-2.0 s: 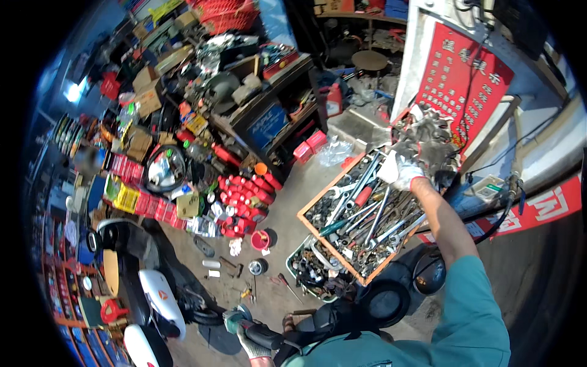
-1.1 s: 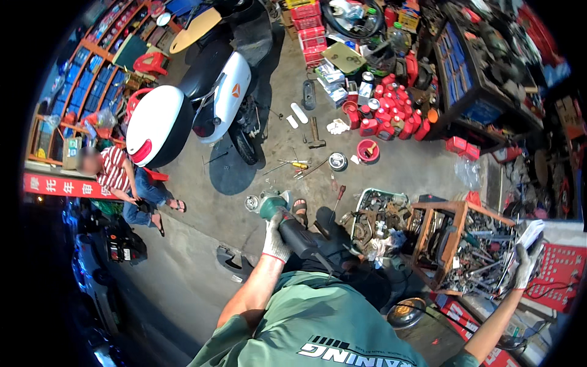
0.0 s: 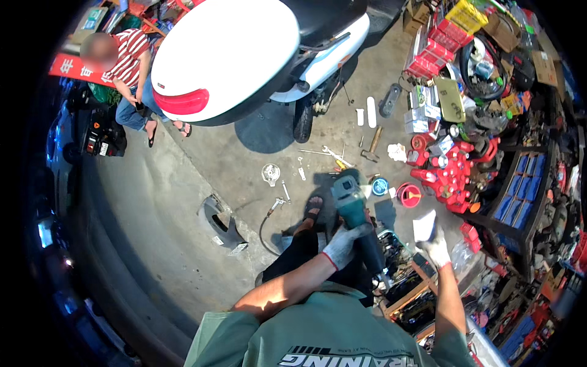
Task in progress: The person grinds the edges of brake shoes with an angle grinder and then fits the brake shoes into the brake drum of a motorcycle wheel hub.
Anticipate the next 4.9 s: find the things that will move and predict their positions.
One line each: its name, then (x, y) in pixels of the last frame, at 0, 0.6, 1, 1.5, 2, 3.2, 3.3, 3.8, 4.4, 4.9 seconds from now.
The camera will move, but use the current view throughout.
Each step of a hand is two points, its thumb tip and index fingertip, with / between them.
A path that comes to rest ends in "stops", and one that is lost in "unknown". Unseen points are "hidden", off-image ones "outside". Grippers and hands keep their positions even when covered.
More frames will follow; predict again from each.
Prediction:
green angle grinder: (357, 220) (297, 223) (282, 224) (312, 208) (328, 205) (346, 213) (347, 213) (342, 212) (332, 227) (332, 227)
small white cardboard box: (424, 227) (372, 242) (342, 250) (324, 206) (318, 203) (318, 203) (320, 203) (325, 203) (336, 210) (332, 213)
left hand: (368, 228)/(367, 215) (299, 229)/(305, 221) (284, 228)/(291, 221) (311, 209)/(317, 209) (333, 203)/(339, 202) (319, 210)/(317, 193) (319, 211)/(320, 194) (330, 210)/(325, 193) (332, 205)/(333, 198) (331, 208)/(332, 206)
right hand: (419, 243)/(435, 217) (366, 258)/(389, 241) (336, 266)/(358, 251) (326, 218)/(331, 200) (336, 198)/(336, 200) (345, 217)/(351, 212) (345, 217)/(351, 212) (344, 214)/(349, 210) (353, 205)/(354, 201) (347, 210)/(351, 205)

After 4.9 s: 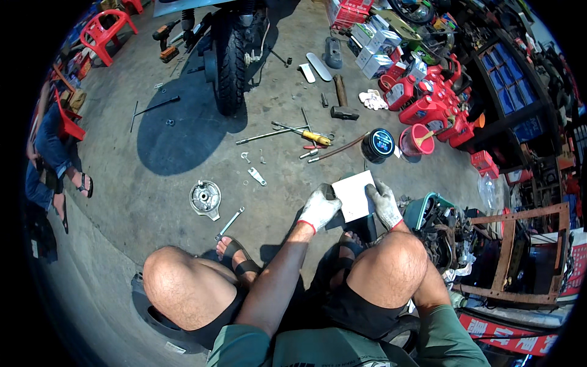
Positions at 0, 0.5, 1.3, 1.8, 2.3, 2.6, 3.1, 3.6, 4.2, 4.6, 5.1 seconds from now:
small white cardboard box: (355, 195) (356, 199) (357, 192) (354, 193) (352, 194) (353, 194) (342, 194) (399, 174) (472, 243) (471, 238) (470, 249)
ring-shaped pair of brake shoes: hidden hidden hidden hidden hidden hidden hidden (318, 185) (311, 193) (309, 193) (304, 193)
left hand: (338, 199)/(336, 197) (332, 202)/(335, 192) (333, 197)/(333, 187) (338, 197)/(337, 195) (337, 200)/(335, 196) (339, 203)/(337, 199) (324, 197)/(327, 194) (308, 186)/(311, 185) (301, 195)/(302, 195) (299, 194)/(300, 194) (298, 200)/(292, 196)
right hand: (368, 186)/(366, 180) (372, 187)/(364, 186) (375, 183)/(370, 177) (373, 181)/(373, 169) (370, 182)/(368, 174) (370, 182)/(367, 173) (360, 222)/(352, 175) (408, 201)/(419, 162) (464, 250)/(483, 253) (468, 245)/(482, 252) (372, 218)/(387, 203)

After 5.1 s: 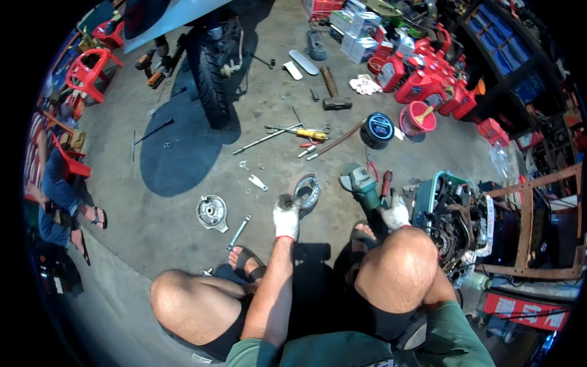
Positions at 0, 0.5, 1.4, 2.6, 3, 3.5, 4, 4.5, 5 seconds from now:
green angle grinder: (366, 195) (362, 192) (363, 188) (350, 178) (344, 180) stops
ring-shaped pair of brake shoes: (305, 193) (302, 195) (293, 197) (292, 189) (295, 189) stops
left hand: (301, 200)/(294, 197) (300, 204)/(293, 201) (288, 205)/(284, 207) (283, 194)/(282, 192) (286, 195)/(286, 193) (288, 195)/(287, 193) (289, 196)/(288, 194) (291, 193)/(289, 192) (289, 194)/(284, 188)
right hand: (382, 207)/(395, 189) (364, 204)/(372, 189) (354, 206)/(374, 187) (342, 207)/(351, 187) (336, 211)/(347, 188) (337, 210)/(346, 189) (338, 209)/(346, 189) (338, 208)/(346, 184) (338, 208)/(346, 182)

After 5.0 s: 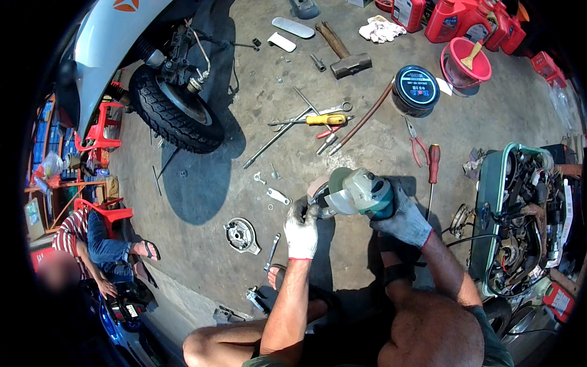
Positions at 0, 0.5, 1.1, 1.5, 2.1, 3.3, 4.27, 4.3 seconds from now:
green angle grinder: (366, 194) (364, 197) (361, 201) (375, 195) (377, 199) (370, 198) (361, 202) (363, 201)
left hand: (313, 207)/(307, 199) (316, 206)/(310, 196) (315, 207)/(310, 197) (311, 207)/(306, 199) (315, 208)/(314, 211) (313, 210)/(308, 200) stops
right hand: (373, 225)/(383, 181) (373, 226)/(382, 182) (370, 225)/(382, 185) (378, 224)/(390, 188) (379, 230)/(394, 190) (377, 227)/(386, 187) stops

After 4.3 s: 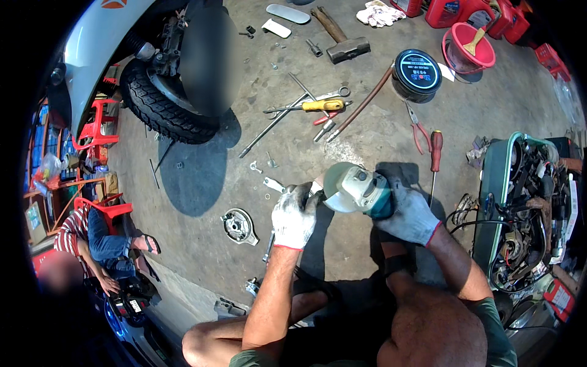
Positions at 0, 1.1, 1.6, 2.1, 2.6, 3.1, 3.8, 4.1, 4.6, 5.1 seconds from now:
green angle grinder: (362, 190) (381, 189) (378, 188) (373, 188) (365, 190) (360, 191) (399, 181) (397, 182) (394, 184) (385, 190)
ring-shaped pair of brake shoes: (316, 190) (326, 187) (325, 187) (321, 186) (317, 188) (313, 189) (335, 201) (335, 204) (334, 201) (330, 190)
left hand: (314, 197)/(308, 186) (316, 198)/(315, 201) (316, 199)/(315, 200) (312, 199)/(306, 188) (311, 195)/(308, 185) (312, 196)/(307, 185) (343, 208)/(331, 201) (326, 203)/(314, 199) (321, 205)/(322, 203) (318, 199)/(321, 197)
right hand: (377, 217)/(387, 174) (383, 224)/(399, 178) (382, 223)/(396, 180) (379, 221)/(389, 177) (376, 219)/(383, 174) (376, 217)/(382, 174) (400, 213)/(412, 176) (398, 213)/(409, 180) (392, 218)/(403, 188) (386, 223)/(400, 185)

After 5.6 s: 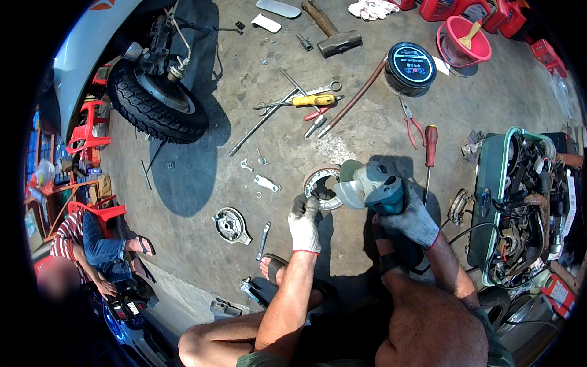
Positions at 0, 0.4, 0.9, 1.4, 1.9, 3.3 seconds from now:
green angle grinder: (377, 186) (376, 184) (372, 184) (368, 186) (365, 187) (379, 188)

